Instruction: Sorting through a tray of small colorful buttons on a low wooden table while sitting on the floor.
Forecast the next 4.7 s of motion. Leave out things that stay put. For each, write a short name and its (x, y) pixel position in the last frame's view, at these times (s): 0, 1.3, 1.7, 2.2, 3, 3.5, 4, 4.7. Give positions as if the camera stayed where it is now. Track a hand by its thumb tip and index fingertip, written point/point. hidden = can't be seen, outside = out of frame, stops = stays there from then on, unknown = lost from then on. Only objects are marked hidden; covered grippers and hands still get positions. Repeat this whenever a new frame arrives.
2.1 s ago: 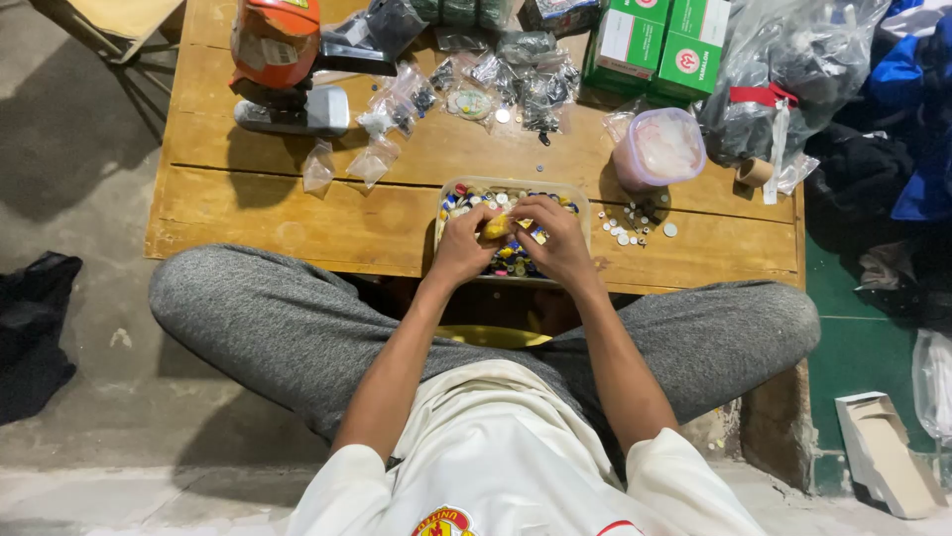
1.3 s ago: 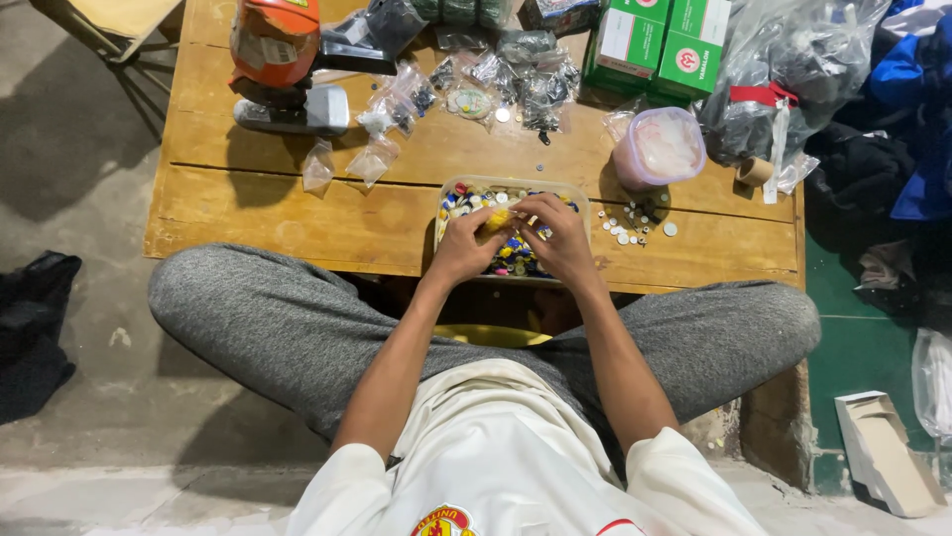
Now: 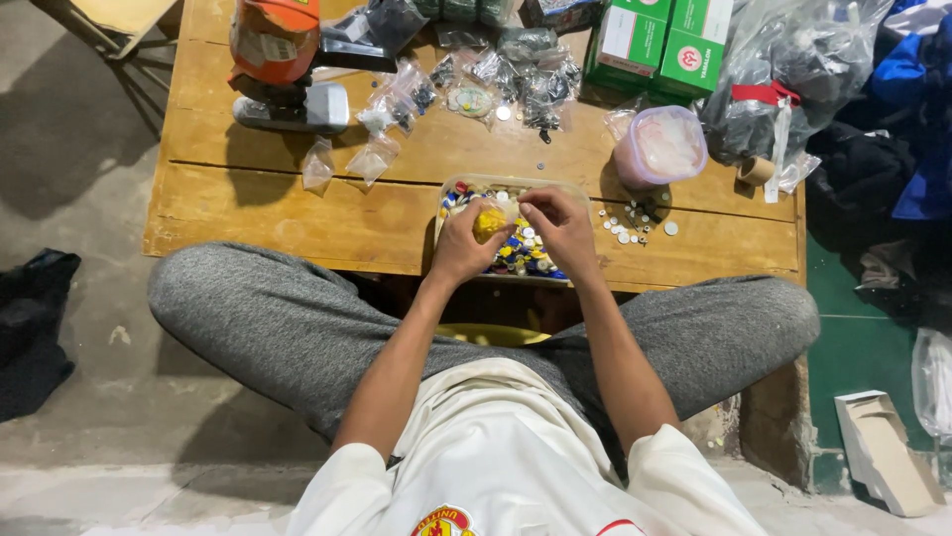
right hand: (521, 205)/(520, 195) (511, 235)/(507, 219) (521, 228)/(513, 213) (524, 229)/(516, 212) (528, 215)/(520, 197) (535, 231)/(523, 192) (526, 228)/(515, 204) (527, 207)/(524, 199)

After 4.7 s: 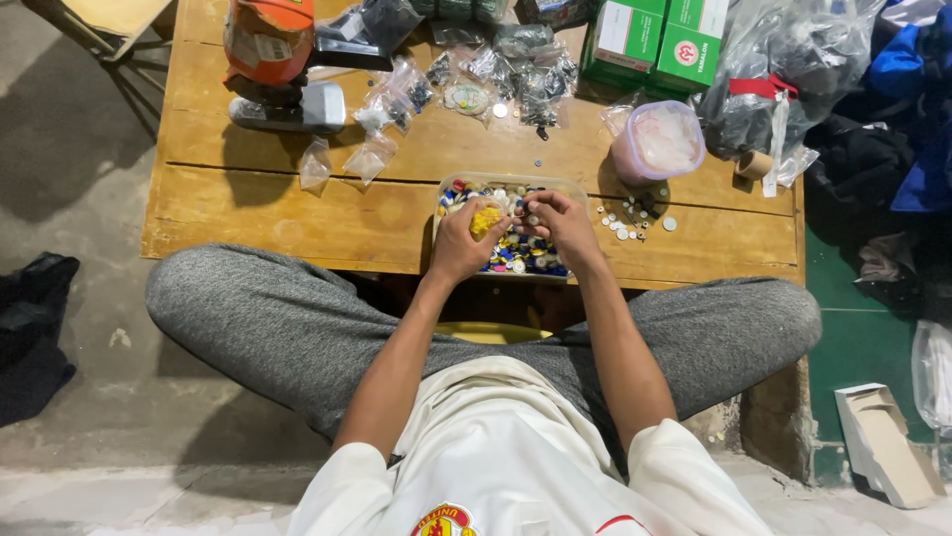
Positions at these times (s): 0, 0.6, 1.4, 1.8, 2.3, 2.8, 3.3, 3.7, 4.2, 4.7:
right hand: (525, 204)/(522, 196) (531, 216)/(515, 201) (513, 228)/(514, 223) (526, 215)/(518, 203) (515, 205)/(516, 194) (523, 208)/(525, 197) (510, 229)/(506, 214) (537, 208)/(522, 196) (531, 217)/(521, 198) (517, 221)/(511, 190)

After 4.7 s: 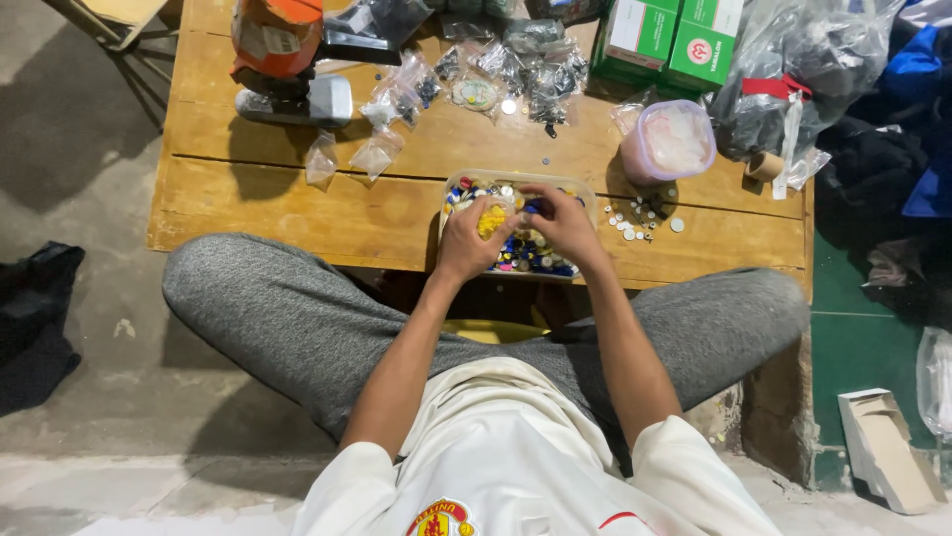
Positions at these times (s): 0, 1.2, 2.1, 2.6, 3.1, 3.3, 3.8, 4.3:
left hand: (520, 220)/(502, 213) (516, 246)/(510, 224) (514, 220)/(500, 214) stops
right hand: (524, 220)/(518, 188) (519, 221)/(515, 211) (534, 231)/(531, 212) (529, 221)/(520, 206) (533, 224)/(524, 194) stops

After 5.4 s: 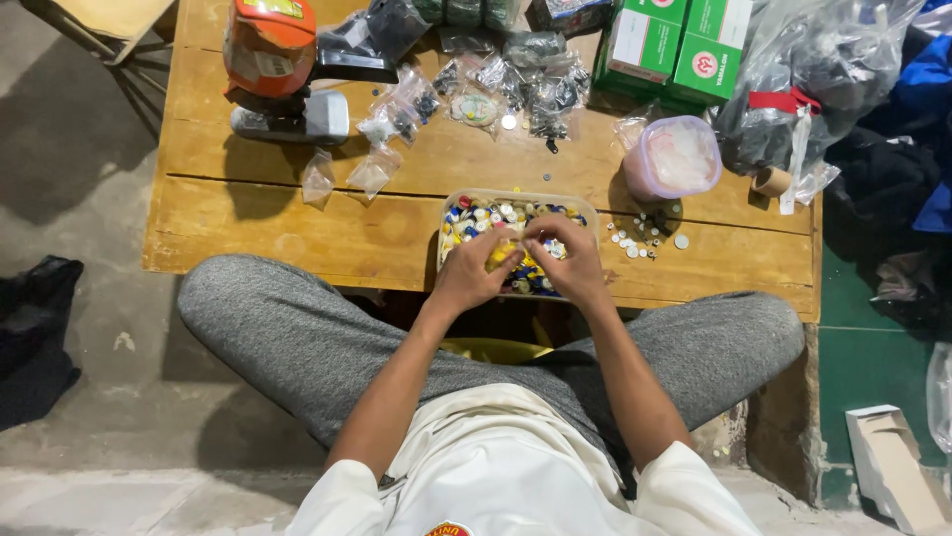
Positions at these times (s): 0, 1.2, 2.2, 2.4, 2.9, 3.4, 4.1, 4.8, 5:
small clear bag of yellow buttons: (504, 250) (493, 241) (499, 239) (497, 240) (496, 238) stops
left hand: (522, 258)/(521, 237) (514, 239)/(507, 231) (517, 237)/(508, 229) (517, 238)/(509, 231) (515, 237)/(507, 230) (515, 239)/(507, 232) (512, 240)/(504, 231) (506, 235)/(500, 228) (507, 234)/(501, 227)
right hand: (527, 241)/(523, 232) (534, 254)/(533, 237) (537, 251)/(533, 236) (533, 251)/(529, 237) (538, 246)/(538, 233) (541, 241)/(533, 224) (546, 233)/(539, 216) (532, 245)/(524, 229) (520, 240)/(517, 232)

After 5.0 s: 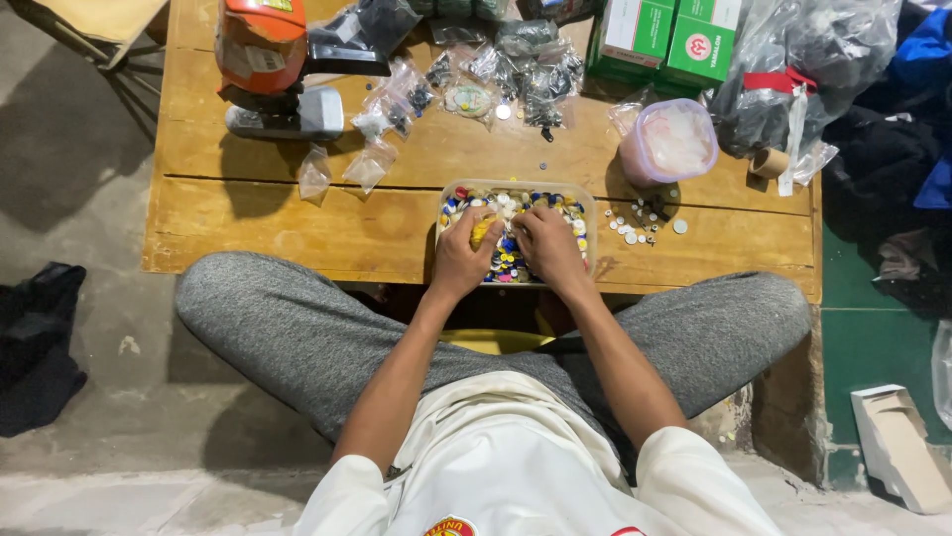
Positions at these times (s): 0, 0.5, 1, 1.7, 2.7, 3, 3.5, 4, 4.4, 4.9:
small clear bag of yellow buttons: (485, 229) (486, 230) (487, 230) (496, 242) (506, 238) (501, 242) (501, 236) stops
left hand: (502, 222)/(496, 216) (505, 223)/(497, 217) (505, 224)/(497, 216) (515, 250)/(509, 230) (520, 255)/(515, 231) (514, 251)/(515, 235) (510, 248)/(516, 233) (513, 252)/(519, 226) (519, 252)/(517, 228) (507, 247)/(515, 225)

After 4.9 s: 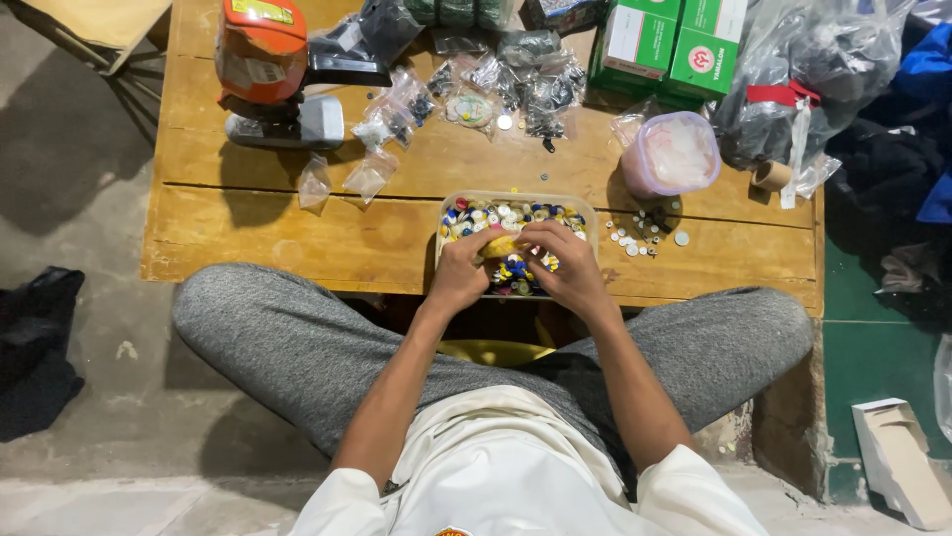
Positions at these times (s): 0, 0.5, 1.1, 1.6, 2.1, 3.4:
right hand: (523, 251)/(514, 240) (523, 249)/(516, 240) (522, 250)/(512, 241) (521, 253)/(515, 241) (520, 256)/(509, 245) (538, 232)/(538, 237)

